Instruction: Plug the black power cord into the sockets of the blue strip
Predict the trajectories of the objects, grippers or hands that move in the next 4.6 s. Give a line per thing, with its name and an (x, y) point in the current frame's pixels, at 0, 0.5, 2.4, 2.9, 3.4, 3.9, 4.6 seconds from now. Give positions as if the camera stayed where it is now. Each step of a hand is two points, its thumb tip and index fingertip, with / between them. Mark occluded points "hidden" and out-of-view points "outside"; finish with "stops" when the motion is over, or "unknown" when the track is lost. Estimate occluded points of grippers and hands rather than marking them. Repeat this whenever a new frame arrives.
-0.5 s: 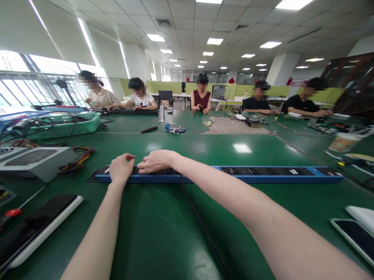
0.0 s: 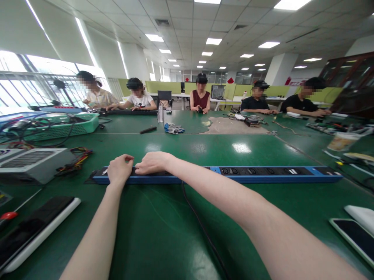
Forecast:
black power cord: (196, 215) (198, 217) (195, 217) (194, 216) (201, 210) (213, 220) (210, 220)
left hand: (133, 159)/(132, 159) (136, 160)/(136, 160) (145, 161)/(142, 157) (141, 160)/(141, 161) (145, 159)/(145, 158) stops
right hand: (142, 171)/(144, 172) (143, 169)/(142, 172) (138, 167)/(141, 169) (140, 167)/(140, 169) (156, 158)/(154, 159) (158, 168)/(156, 168) (153, 170)/(154, 171)

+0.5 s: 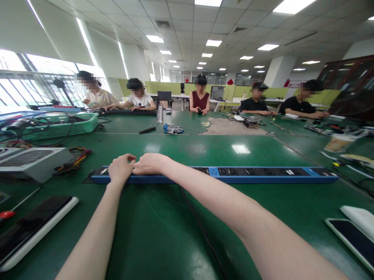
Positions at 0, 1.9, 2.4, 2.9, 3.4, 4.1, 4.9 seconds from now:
black power cord: (195, 216) (193, 216) (191, 215) (198, 209) (210, 219) (207, 219) (206, 218)
left hand: (135, 160)/(135, 159) (143, 160)/(141, 156) (139, 160)/(140, 160) (144, 159)/(144, 158) stops
right hand: (141, 168)/(140, 170) (137, 166)/(139, 168) (138, 166)/(138, 168) (155, 157)/(152, 158) (156, 167)/(154, 167) (151, 169)/(152, 170) (151, 169)/(150, 171)

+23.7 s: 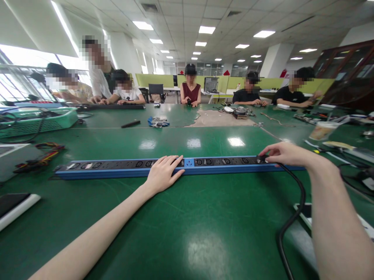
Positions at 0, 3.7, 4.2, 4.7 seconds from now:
black power cord: (301, 207) hidden (313, 221) (310, 222)

